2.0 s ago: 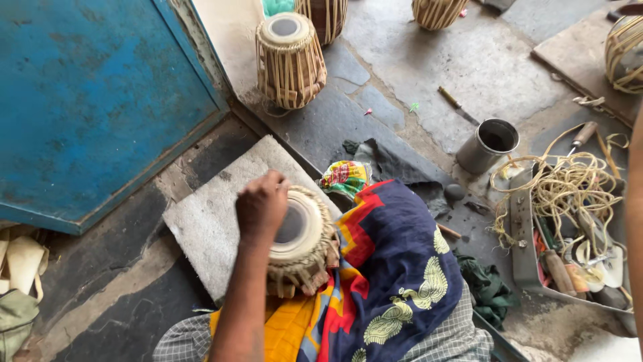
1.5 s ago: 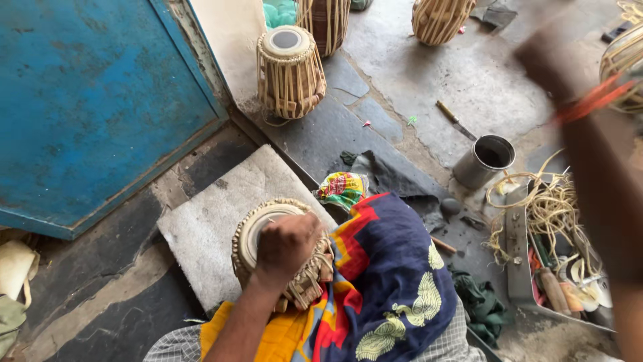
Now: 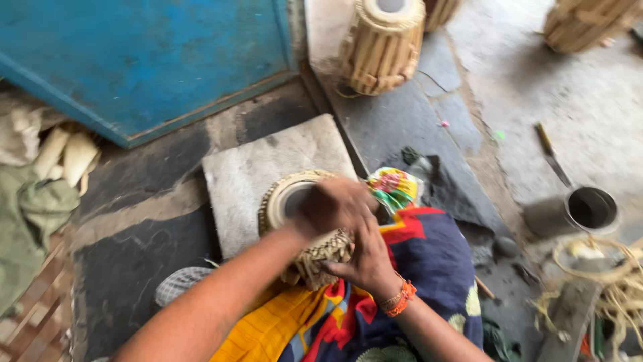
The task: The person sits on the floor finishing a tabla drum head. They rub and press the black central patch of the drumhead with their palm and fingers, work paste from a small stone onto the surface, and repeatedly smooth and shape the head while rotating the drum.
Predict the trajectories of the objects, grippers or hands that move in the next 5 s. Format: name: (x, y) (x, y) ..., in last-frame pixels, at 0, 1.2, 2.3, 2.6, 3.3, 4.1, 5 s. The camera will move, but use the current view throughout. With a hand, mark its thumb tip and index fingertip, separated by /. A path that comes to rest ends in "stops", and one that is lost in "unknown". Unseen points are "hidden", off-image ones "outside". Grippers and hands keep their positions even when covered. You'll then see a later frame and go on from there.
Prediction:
left hand: (353, 176)/(346, 181) (352, 173)/(344, 178) (361, 198)/(351, 200) (353, 191)/(341, 197) (340, 181)/(333, 191) (342, 186)/(342, 179) (353, 178)/(350, 169)
right hand: (324, 264)/(349, 200) (323, 260)/(348, 198) (310, 330)/(300, 327) (312, 334)/(305, 333) (313, 347)/(312, 341) (371, 264)/(385, 223) (334, 265)/(355, 210)

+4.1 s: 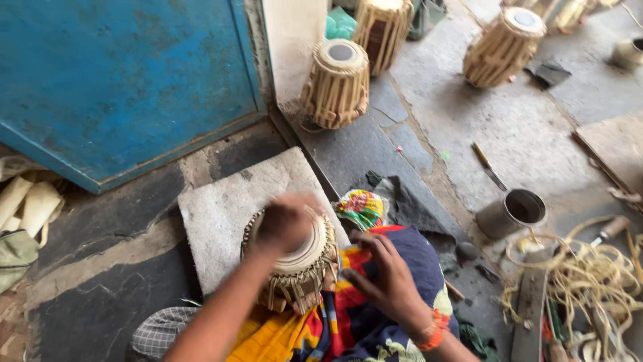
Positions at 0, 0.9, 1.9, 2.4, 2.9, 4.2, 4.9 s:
tabla drum with black center patch: (290, 254) (288, 252) (291, 252) (286, 248) (296, 252) (304, 256) (302, 255)
left hand: (315, 209)/(314, 203) (323, 202)/(320, 194) (318, 202)/(317, 204) (304, 193)/(304, 196) (307, 199)/(304, 202) (277, 207)/(282, 198) (272, 210)/(280, 202)
right hand: (348, 278)/(356, 238) (313, 285)/(328, 229) (328, 272)/(327, 214) (351, 248)/(351, 210) (512, 170)/(496, 123) (281, 216)/(289, 201) (284, 244)/(285, 220)

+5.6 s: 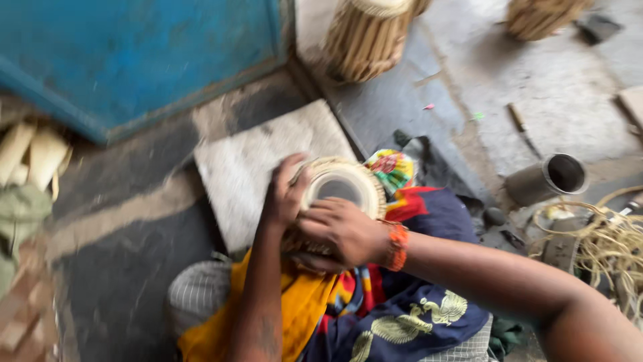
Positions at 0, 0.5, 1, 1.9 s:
right hand: (314, 232)/(313, 211) (334, 212)/(336, 180) (307, 208)/(296, 194) (318, 235)/(325, 213)

